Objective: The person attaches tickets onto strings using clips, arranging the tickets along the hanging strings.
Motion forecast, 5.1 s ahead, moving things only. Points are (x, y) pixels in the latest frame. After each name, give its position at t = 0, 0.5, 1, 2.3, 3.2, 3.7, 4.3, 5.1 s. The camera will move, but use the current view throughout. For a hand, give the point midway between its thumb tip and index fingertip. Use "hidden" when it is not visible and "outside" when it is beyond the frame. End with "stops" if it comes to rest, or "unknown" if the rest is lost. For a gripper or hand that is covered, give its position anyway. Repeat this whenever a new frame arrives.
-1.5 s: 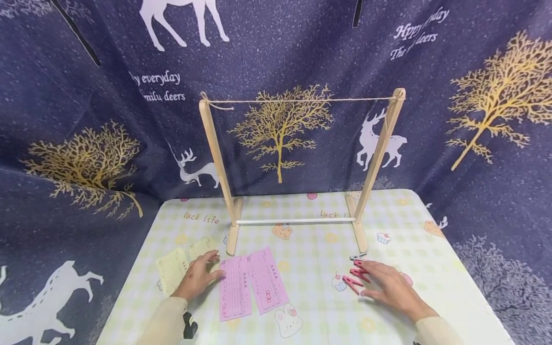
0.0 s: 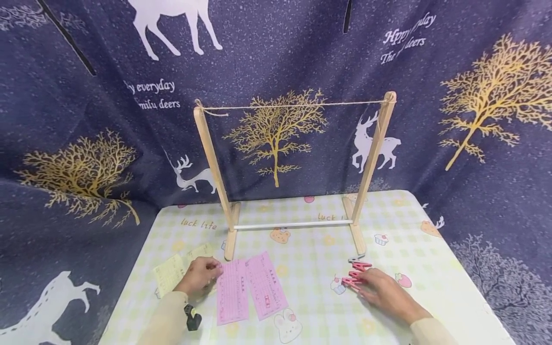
pink ticket: (232, 291) (232, 279) (233, 259) (230, 212) (229, 182) (229, 164) (226, 147) (224, 141)
red clip: (352, 282) (358, 275) (359, 264) (347, 208) (328, 165) (312, 149) (290, 125) (253, 102)
left hand: (220, 272) (218, 259) (219, 244) (213, 195) (209, 161) (206, 143) (200, 124) (198, 111)
right hand: (357, 287) (360, 275) (360, 265) (346, 208) (328, 162) (312, 146) (289, 120) (248, 93)

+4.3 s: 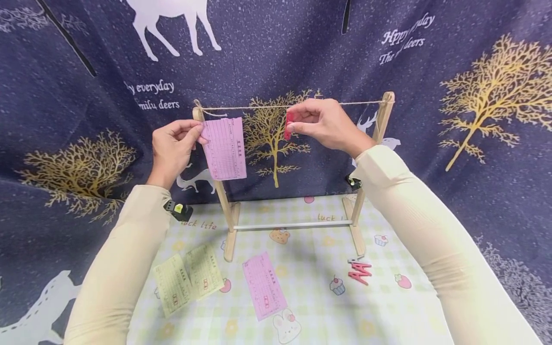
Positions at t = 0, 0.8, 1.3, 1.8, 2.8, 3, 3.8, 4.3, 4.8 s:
pink ticket: (225, 148) (223, 142) (227, 144) (229, 136) stops
red clip: (288, 126) (252, 102) (237, 86) (223, 94) (225, 104) stops
left hand: (199, 124) (197, 111) (200, 112) (200, 111) (198, 111) (199, 114) (223, 154) (232, 182) (231, 197)
right hand: (287, 121) (247, 93) (232, 76) (216, 84) (218, 96) (224, 92) (279, 118) (313, 149) (344, 173)

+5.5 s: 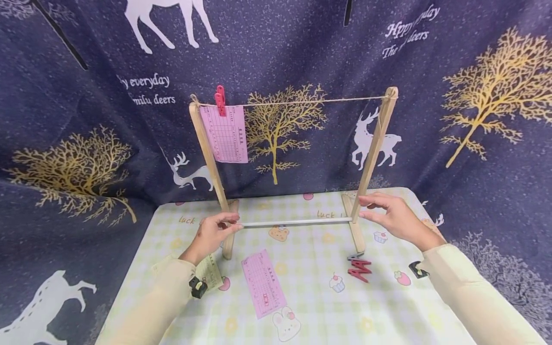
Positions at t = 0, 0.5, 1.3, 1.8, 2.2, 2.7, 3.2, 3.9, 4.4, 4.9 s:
pink ticket: (263, 284) (263, 284) (263, 284) (263, 284) (263, 284) (265, 280) (266, 277) (264, 262) (257, 249) (259, 240)
red clip: (361, 264) (361, 264) (361, 264) (361, 264) (361, 264) (359, 263) (362, 263) (361, 252) (364, 239) (365, 226)
left hand: (239, 222) (244, 244) (246, 257) (247, 261) (246, 262) (247, 263) (246, 263) (243, 246) (242, 231) (243, 222)
right hand: (360, 208) (364, 226) (370, 254) (370, 265) (369, 268) (368, 269) (371, 268) (369, 253) (369, 237) (366, 222)

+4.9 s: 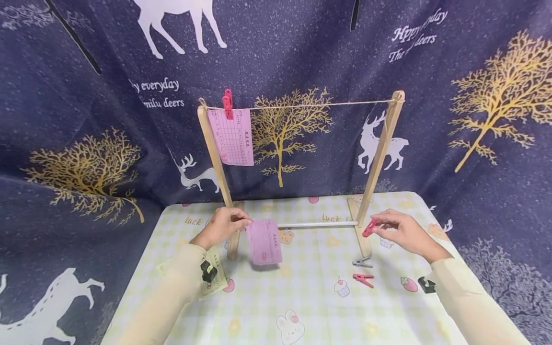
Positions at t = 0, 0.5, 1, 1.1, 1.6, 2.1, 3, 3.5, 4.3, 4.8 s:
pink ticket: (264, 241) (263, 223) (261, 217) (261, 215) (264, 202) (264, 193) (268, 165) (267, 155) (268, 138) (270, 136)
red clip: (370, 228) (368, 214) (365, 206) (365, 204) (363, 190) (355, 173) (334, 142) (309, 125) (284, 96) (275, 92)
left hand: (249, 223) (248, 213) (245, 205) (245, 204) (247, 192) (248, 176) (249, 147) (248, 132) (251, 112) (252, 110)
right hand: (372, 225) (371, 212) (367, 205) (367, 203) (363, 186) (357, 169) (336, 136) (310, 117) (284, 86) (272, 82)

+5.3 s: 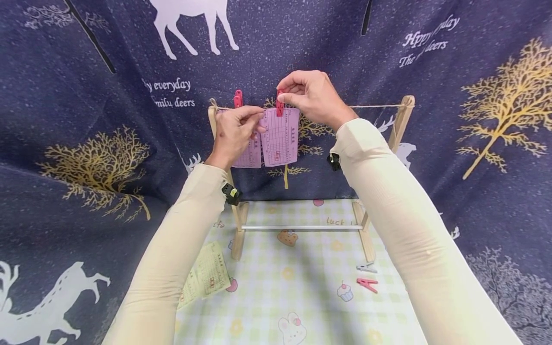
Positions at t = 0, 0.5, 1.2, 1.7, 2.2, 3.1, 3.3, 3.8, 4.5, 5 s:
left hand: (264, 111) (264, 114) (255, 119) (252, 142) (242, 166) (225, 204) (222, 210) (217, 223) (207, 239) (202, 245)
right hand: (277, 94) (277, 100) (290, 96) (314, 121) (341, 151) (371, 196) (376, 204) (381, 219) (381, 236) (379, 247)

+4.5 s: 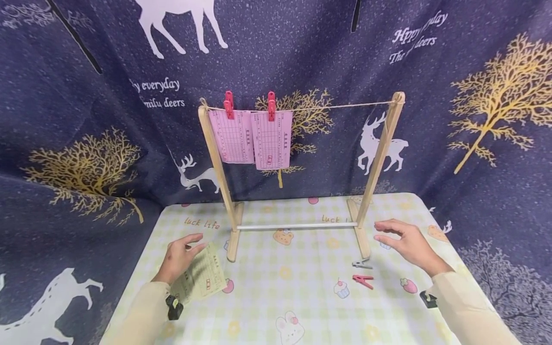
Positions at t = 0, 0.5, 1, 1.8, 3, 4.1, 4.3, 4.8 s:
left hand: (201, 240) (196, 246) (196, 251) stops
right hand: (375, 233) (373, 243) (372, 255) (367, 278) stops

